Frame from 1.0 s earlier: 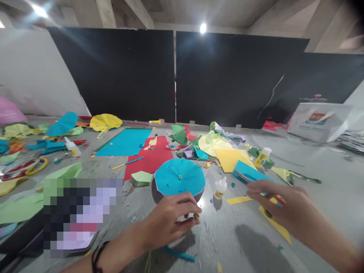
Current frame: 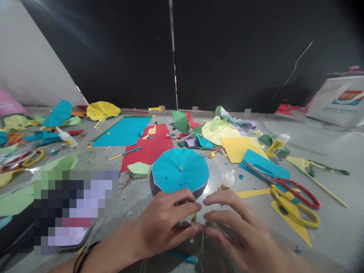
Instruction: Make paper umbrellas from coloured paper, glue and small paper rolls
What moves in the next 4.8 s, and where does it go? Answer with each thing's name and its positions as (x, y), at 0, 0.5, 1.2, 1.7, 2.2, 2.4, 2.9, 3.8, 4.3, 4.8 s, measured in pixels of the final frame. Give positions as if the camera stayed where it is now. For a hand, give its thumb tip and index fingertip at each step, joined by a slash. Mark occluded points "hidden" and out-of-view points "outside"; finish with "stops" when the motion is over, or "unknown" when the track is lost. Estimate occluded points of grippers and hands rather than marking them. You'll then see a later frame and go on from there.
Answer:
left hand: (202, 225)/(201, 215) (202, 225)/(200, 223) (205, 215)/(208, 226) (207, 216)/(210, 222) (211, 239)/(217, 235) (209, 250)/(221, 247) (209, 254)/(220, 246) (210, 266)/(222, 244) (205, 259)/(221, 204) outside/(226, 241)
right hand: (212, 226)/(206, 222) (208, 236)/(199, 242) (223, 216)/(219, 227) (220, 227)/(213, 233) (218, 222)/(211, 218) (217, 223)/(211, 226) (221, 226)/(216, 232) (226, 221)/(217, 226) (226, 224)/(221, 230) (230, 224)/(224, 231)

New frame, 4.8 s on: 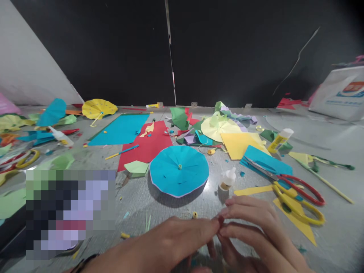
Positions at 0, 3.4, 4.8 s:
left hand: outside/(228, 244) (193, 234)/(212, 210) (184, 211)/(206, 182)
right hand: (231, 226)/(225, 235) (225, 223)/(210, 224) (228, 212)/(217, 211)

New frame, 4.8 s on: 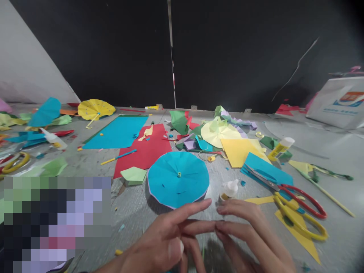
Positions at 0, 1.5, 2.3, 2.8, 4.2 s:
left hand: (186, 236)/(209, 198) (173, 230)/(215, 196) (176, 270)/(215, 194) (177, 268)/(218, 197) (193, 233)/(207, 241)
right hand: (231, 231)/(220, 230) (235, 229)/(225, 230) (236, 240)/(227, 252) (227, 233)/(221, 230) outside/(209, 218)

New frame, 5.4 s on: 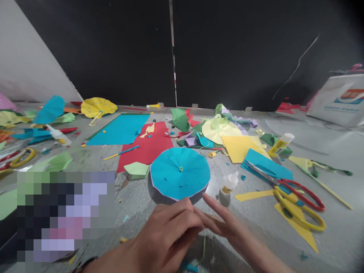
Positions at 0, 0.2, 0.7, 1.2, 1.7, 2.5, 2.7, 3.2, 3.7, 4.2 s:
small yellow paper roll: hidden hidden hidden (196, 221) (196, 221) (196, 221) (196, 221) (196, 221) (216, 208) hidden
blue and lilac pleated paper umbrella canopy: (181, 171) (181, 171) (181, 171) (181, 171) (181, 171) (181, 171) (181, 172) (182, 175) (181, 184) (179, 190)
left hand: (195, 226)/(207, 234) (192, 225)/(208, 234) (188, 220)/(198, 231) (179, 192)/(183, 198) (187, 197)/(186, 197) (168, 170)/(178, 168) (184, 184)/(186, 173) (189, 189)/(189, 175) (180, 186)/(188, 174) (177, 187)/(186, 178)
right hand: outside/(209, 209) outside/(206, 207) (249, 265)/(207, 187) (245, 240)/(215, 188) (218, 213)/(208, 221) (217, 217)/(206, 215) (216, 219)/(205, 214) (204, 228)/(198, 213) (223, 211)/(207, 202) (233, 212)/(214, 192)

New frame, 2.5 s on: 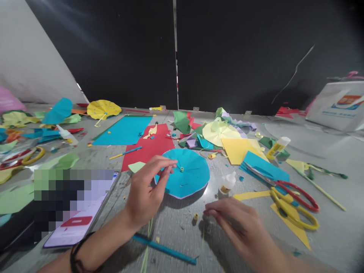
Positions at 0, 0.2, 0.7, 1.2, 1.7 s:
small yellow paper roll: (195, 218) (195, 218) (195, 218) (215, 206) hidden
blue and lilac pleated paper umbrella canopy: (182, 171) (182, 171) (183, 174) (182, 183) (180, 189)
left hand: (171, 168)/(179, 167) (185, 182)/(187, 172) (190, 187)/(189, 174) (181, 184)/(189, 174) (178, 185)/(186, 178)
right hand: (215, 213)/(205, 211) (214, 215)/(204, 210) (203, 223)/(197, 209) (221, 209)/(206, 200) (230, 210)/(213, 191)

